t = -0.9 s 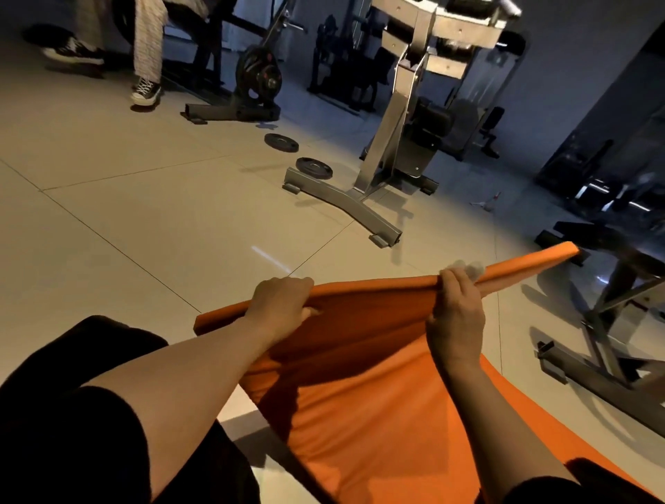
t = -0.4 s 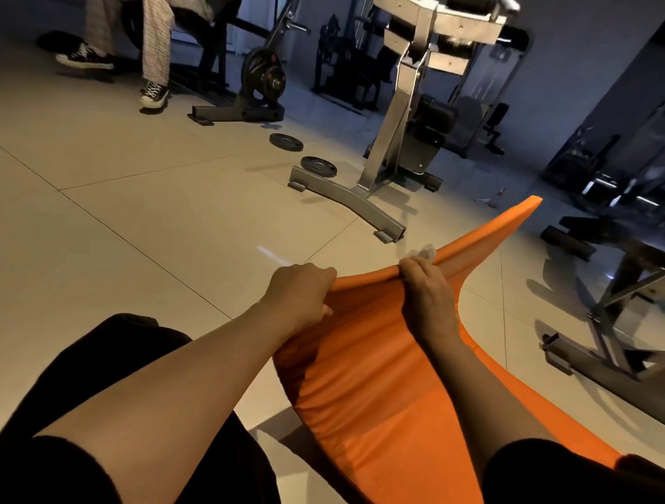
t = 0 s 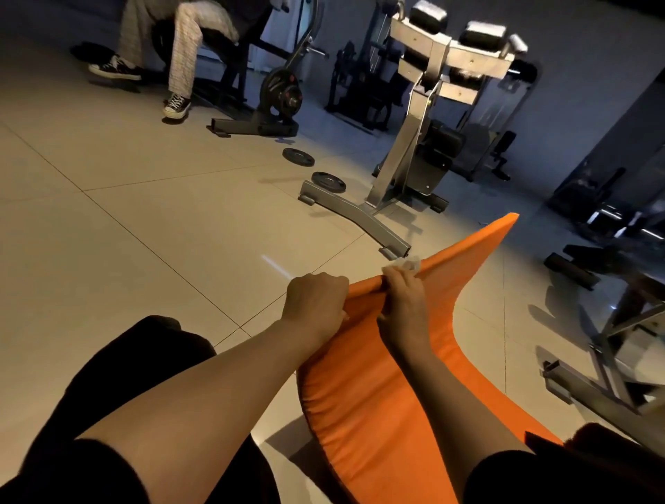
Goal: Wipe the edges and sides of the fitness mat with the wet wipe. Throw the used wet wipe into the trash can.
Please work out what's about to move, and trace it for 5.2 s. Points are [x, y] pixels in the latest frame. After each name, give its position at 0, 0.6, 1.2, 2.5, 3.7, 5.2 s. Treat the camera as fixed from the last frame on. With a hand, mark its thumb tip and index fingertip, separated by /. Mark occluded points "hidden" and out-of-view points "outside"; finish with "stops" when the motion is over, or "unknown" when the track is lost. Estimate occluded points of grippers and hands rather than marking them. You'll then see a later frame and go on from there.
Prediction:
orange fitness mat: [400, 385] [405, 334] [351, 313] [351, 313] [351, 313] hidden
crumpled white wet wipe: [407, 265] [357, 269] [313, 244] outside outside outside
left hand: [349, 300]/[339, 288] [342, 291]/[335, 283] [291, 235]/[302, 227] outside outside outside
right hand: [388, 302]/[380, 278] [350, 311]/[335, 274] [310, 255]/[310, 238] outside outside outside

